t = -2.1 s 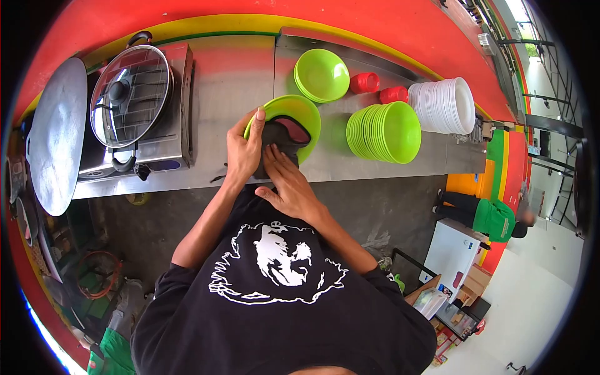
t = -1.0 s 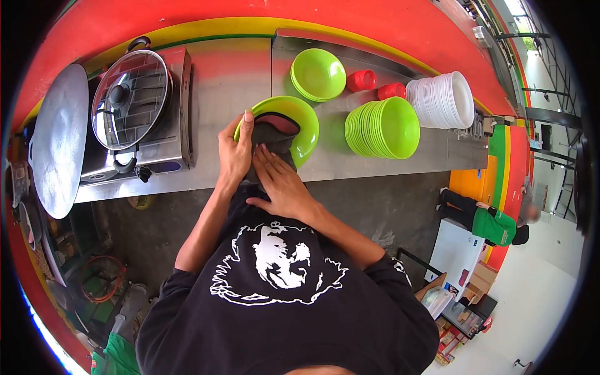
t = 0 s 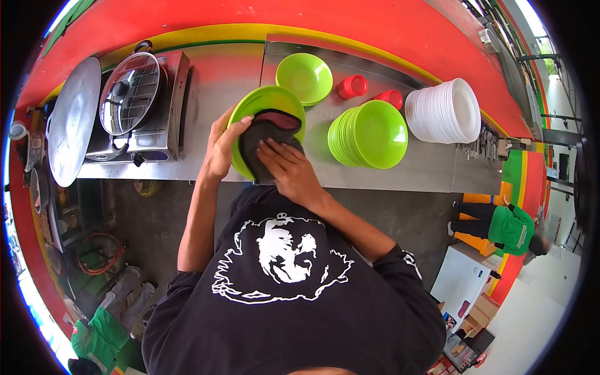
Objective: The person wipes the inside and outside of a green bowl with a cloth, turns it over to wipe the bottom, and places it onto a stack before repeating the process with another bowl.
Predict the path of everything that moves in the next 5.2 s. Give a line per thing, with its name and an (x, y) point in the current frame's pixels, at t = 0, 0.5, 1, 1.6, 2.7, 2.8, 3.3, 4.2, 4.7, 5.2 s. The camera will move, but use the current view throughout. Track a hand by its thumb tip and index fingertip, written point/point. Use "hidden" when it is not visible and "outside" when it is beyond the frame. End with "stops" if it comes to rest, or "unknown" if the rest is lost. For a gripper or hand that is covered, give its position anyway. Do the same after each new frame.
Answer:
green plastic bowl: (266, 129) (302, 148) (305, 158) (314, 160) (317, 164) (318, 162) (308, 154) (314, 157) (318, 159) (311, 176)
gray and pink cloth: (270, 140) (297, 157) (299, 171) (311, 166) (314, 169) (316, 166) (315, 170) (333, 188) (341, 175) (331, 179)
left hand: (247, 119)/(259, 105) (285, 148)/(287, 126) (292, 167)/(286, 141) (304, 168)/(294, 138) (302, 174)/(301, 146) (304, 172)/(304, 147) (280, 159)/(286, 152) (304, 149)/(299, 180) (274, 150)/(287, 150) (304, 142)/(300, 171)
right hand: (276, 172)/(261, 149) (303, 186)/(291, 167) (306, 200)/(293, 181) (316, 191)/(303, 174) (323, 192)/(310, 177) (322, 190)/(310, 174) (325, 191)/(315, 182) (328, 175)/(336, 164) (350, 151)/(343, 149) (331, 156)/(333, 153)

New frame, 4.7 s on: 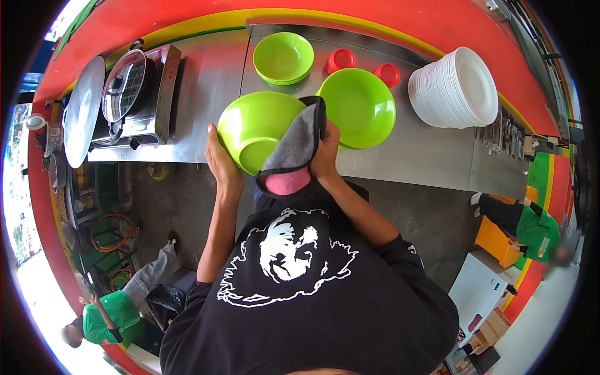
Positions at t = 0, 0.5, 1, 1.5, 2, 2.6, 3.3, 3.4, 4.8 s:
green plastic bowl: (262, 133) (249, 151) (253, 129) (235, 147) (243, 137) (239, 125) (245, 170) (254, 152) (257, 116)
gray and pink cloth: (293, 152) (274, 154) (279, 140) (258, 146) (266, 143) (268, 150) (272, 160) (275, 156) (288, 124)
left hand: (210, 124)/(232, 125) (239, 114)/(243, 147) (207, 111)/(228, 118) (223, 111)/(238, 135) (206, 116)/(223, 125) (190, 122)/(215, 120) (237, 128)/(249, 146) (221, 122)/(241, 139) (216, 119)/(242, 113)
right hand: (302, 123)/(297, 122) (270, 127)/(278, 126) (290, 105)/(283, 113) (257, 116)/(268, 121) (277, 110)/(269, 118) (277, 123)/(271, 119) (271, 127)/(277, 131) (283, 122)/(283, 130) (269, 167)/(264, 133)

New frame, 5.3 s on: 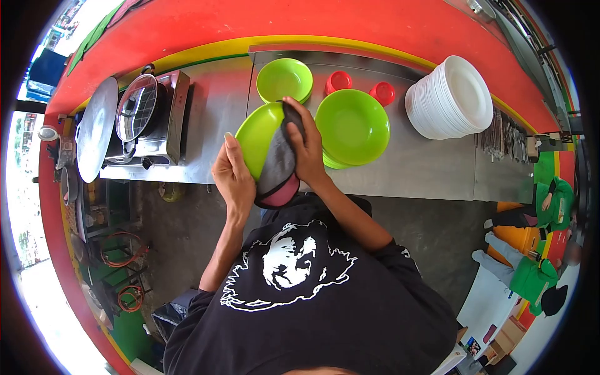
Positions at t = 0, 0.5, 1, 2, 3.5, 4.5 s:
green plastic bowl: (262, 142) (299, 163) (345, 134) (352, 125) stops
gray and pink cloth: (279, 161) (349, 186) (371, 180) (374, 170) (290, 105) (298, 102)
left hand: (228, 137)/(247, 153) (254, 168)/(255, 161) (311, 118)/(315, 100) (324, 114)/(324, 95) (254, 80)/(253, 74) (261, 79)/(255, 67)
right hand: (283, 127)/(289, 100) (350, 139)/(322, 133) (387, 148)/(384, 155) (398, 138)/(392, 143) (304, 87)/(302, 90) (312, 86)/(311, 86)

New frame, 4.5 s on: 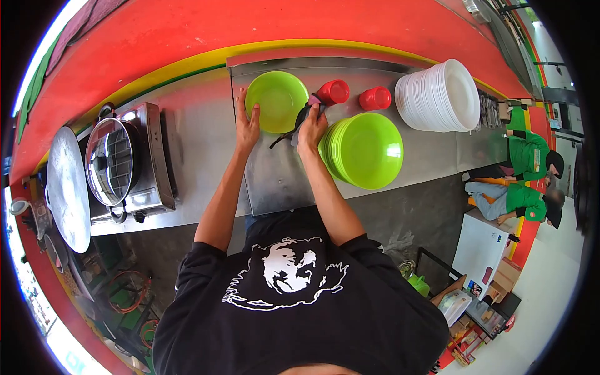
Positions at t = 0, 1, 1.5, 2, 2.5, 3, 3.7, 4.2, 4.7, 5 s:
green plastic bowl: (277, 101) (263, 159) (292, 199) (303, 208) (281, 208) (259, 213) (285, 218) (293, 220) (300, 215) (310, 222)
gray and pink cloth: (301, 122) (303, 157) (296, 197) (295, 199) (289, 199) (349, 221) (293, 212) (300, 217) stops
left hand: (257, 104)/(246, 88) (215, 166)/(223, 149) (246, 206)/(257, 182) (262, 211)/(264, 189) (239, 215)/(243, 194) (219, 226)/(224, 205) (238, 226)/(248, 205) (242, 232)/(253, 207) (262, 219)/(263, 201) (268, 219)/(272, 200)
right hand: (317, 104)/(311, 101) (309, 150)/(298, 145) (297, 226)/(285, 205) (305, 180)/(310, 161) (309, 176)/(308, 168) (362, 220)/(361, 185) (289, 267)/(268, 225) (299, 275)/(274, 237) (301, 262)/(287, 236) (302, 238)/(292, 230)

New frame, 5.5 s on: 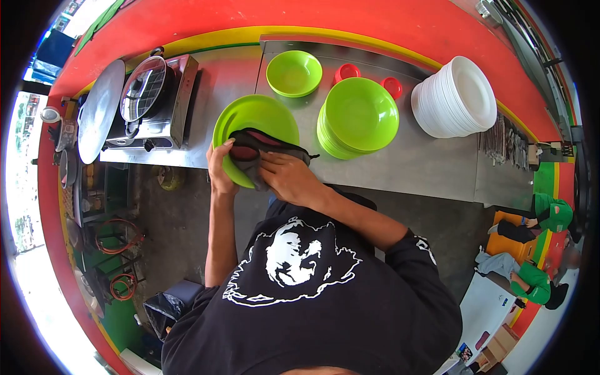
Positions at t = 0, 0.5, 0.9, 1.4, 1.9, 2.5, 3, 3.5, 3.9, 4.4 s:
green plastic bowl: (256, 139) (238, 147) (221, 162) (213, 171) (215, 176) (211, 170) (203, 179) (211, 182) (202, 181) (203, 190)
gray and pink cloth: (263, 153) (243, 164) (231, 169) (234, 173) (241, 172) (234, 166) (231, 167) (216, 176) (217, 188) (225, 167)
left hand: (228, 147)/(235, 133) (213, 157)/(222, 139) (213, 176)/(204, 148) (198, 180)/(201, 155) (194, 172)/(208, 154) (195, 174)/(201, 149) (183, 177)/(197, 158) (183, 176)/(200, 161) (181, 180)/(194, 160) (181, 184)/(198, 168)
right hand: (270, 183)/(260, 169) (249, 199)/(240, 181) (234, 214)/(227, 192) (237, 209)/(227, 189) (238, 213)/(235, 193) (245, 200)/(232, 185) (243, 202)/(233, 187) (199, 221)/(214, 193) (212, 236)/(225, 212) (214, 211)/(226, 183)

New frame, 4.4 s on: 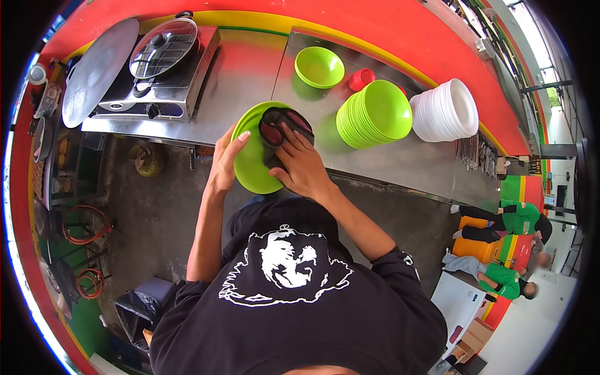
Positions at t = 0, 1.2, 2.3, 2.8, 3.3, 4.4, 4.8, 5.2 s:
green plastic bowl: (264, 147) (272, 160) (278, 146) (286, 158) (282, 139) (287, 137) (284, 155) (280, 162)
gray and pink cloth: (283, 130) (282, 155) (306, 147) (309, 165) (304, 171) (303, 172) (307, 177) (289, 141)
left hand: (245, 135)/(257, 125) (250, 132)/(255, 162) (229, 135)/(251, 140) (271, 120)/(270, 147) (230, 123)/(253, 130) (230, 123)/(260, 140) (259, 118)/(262, 141) (275, 131)/(269, 147)
right hand: (266, 174)/(276, 148) (286, 150)/(285, 129) (314, 141)/(318, 119) (308, 126)/(307, 129) (327, 133)/(320, 122) (336, 128)/(326, 120) (319, 126)/(308, 131) (296, 147)/(296, 121)

